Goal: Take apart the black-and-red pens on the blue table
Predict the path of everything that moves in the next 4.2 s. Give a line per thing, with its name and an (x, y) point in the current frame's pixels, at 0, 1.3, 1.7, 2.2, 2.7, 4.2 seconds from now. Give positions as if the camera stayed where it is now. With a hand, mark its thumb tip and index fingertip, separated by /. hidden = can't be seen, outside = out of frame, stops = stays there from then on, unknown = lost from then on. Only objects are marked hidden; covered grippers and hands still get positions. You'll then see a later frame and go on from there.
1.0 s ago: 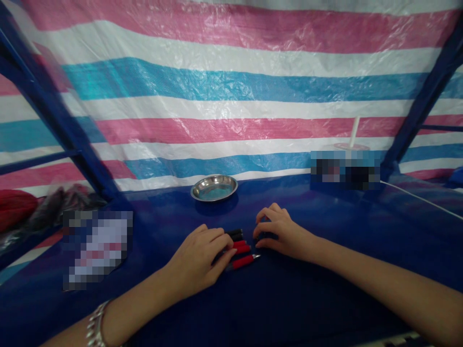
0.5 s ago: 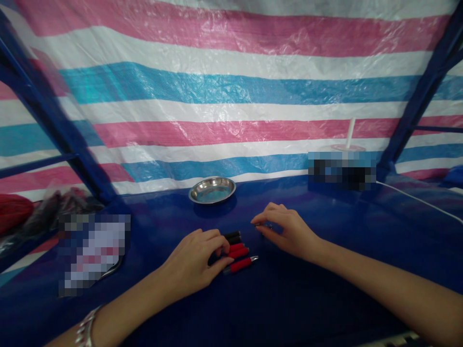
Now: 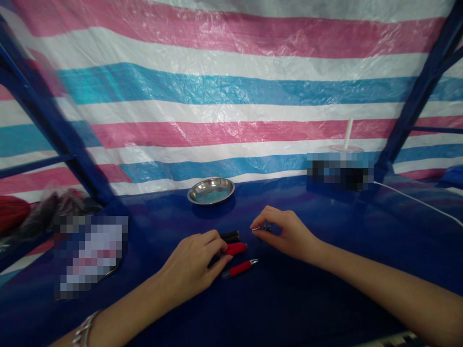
silver pen tip: (256, 228) (253, 236) (250, 240) (253, 237) stops
left hand: (228, 256)/(226, 256) (229, 251)/(229, 246) stops
right hand: (257, 232)/(253, 231) (252, 243)/(249, 238) (250, 244)/(252, 244) (251, 244)/(249, 237) (252, 242)/(252, 244) (253, 245)/(253, 240)

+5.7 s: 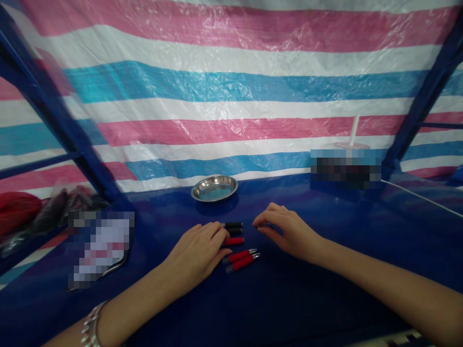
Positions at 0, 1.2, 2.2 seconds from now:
red pen: (232, 241) (241, 241) (242, 242)
black pen: (232, 225) (234, 203) (234, 203)
left hand: (227, 249)/(226, 245) (232, 246)/(234, 243) (233, 245)/(236, 246)
right hand: (263, 229)/(255, 230) (257, 241)/(254, 238) (259, 239)/(257, 241)

